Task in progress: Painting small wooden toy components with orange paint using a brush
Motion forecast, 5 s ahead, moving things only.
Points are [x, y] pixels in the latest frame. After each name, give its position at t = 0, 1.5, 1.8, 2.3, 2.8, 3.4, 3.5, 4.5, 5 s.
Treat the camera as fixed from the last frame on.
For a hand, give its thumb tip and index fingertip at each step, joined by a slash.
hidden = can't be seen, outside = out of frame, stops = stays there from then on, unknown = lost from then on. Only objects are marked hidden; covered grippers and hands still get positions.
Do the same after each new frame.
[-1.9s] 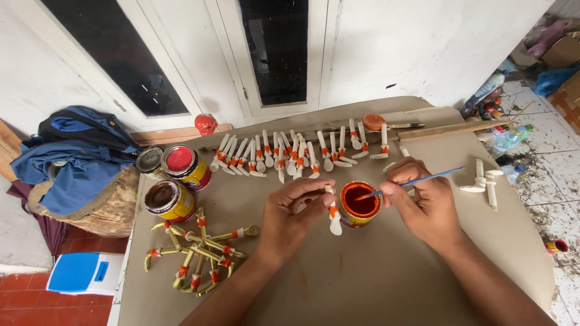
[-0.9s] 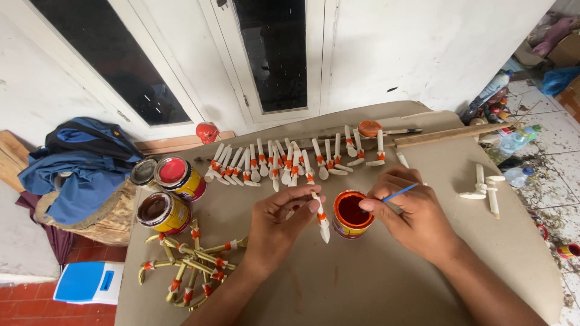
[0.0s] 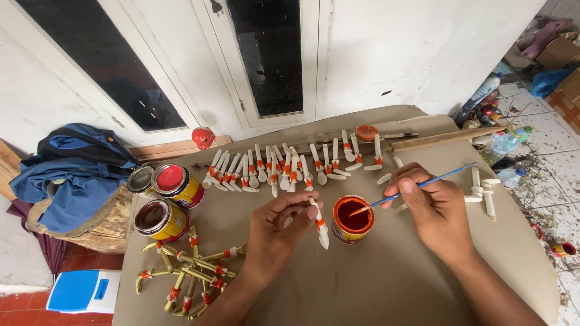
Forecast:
thin blue paintbrush: [413, 188] [392, 204] [398, 197] [415, 194] [385, 204] [419, 194] [419, 194] [405, 229] [405, 231]
right hand: [403, 184]/[386, 194] [358, 212]/[368, 210] [364, 203]/[377, 203] [396, 196]/[382, 200] [355, 213]/[363, 213] [390, 201]/[384, 200] [382, 207]/[383, 202] [358, 233]/[373, 228] [358, 235]/[376, 232]

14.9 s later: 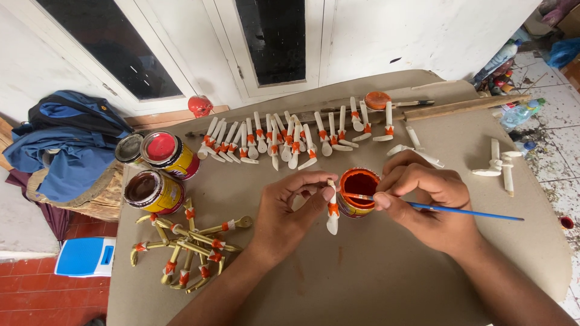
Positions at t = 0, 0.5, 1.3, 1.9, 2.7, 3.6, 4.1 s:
thin blue paintbrush: [430, 207] [430, 208] [419, 214] [421, 217] [423, 200] [421, 176] [403, 180]
left hand: [333, 191]/[336, 178] [327, 188]/[330, 175] [322, 187]/[332, 172] [324, 186]/[332, 172] [334, 192]/[335, 175] stops
right hand: [378, 197]/[397, 202] [381, 207]/[381, 199] [359, 216]/[373, 211] [360, 212]/[375, 209] [398, 187]/[381, 179] [419, 167]/[393, 174] [378, 178]/[389, 194]

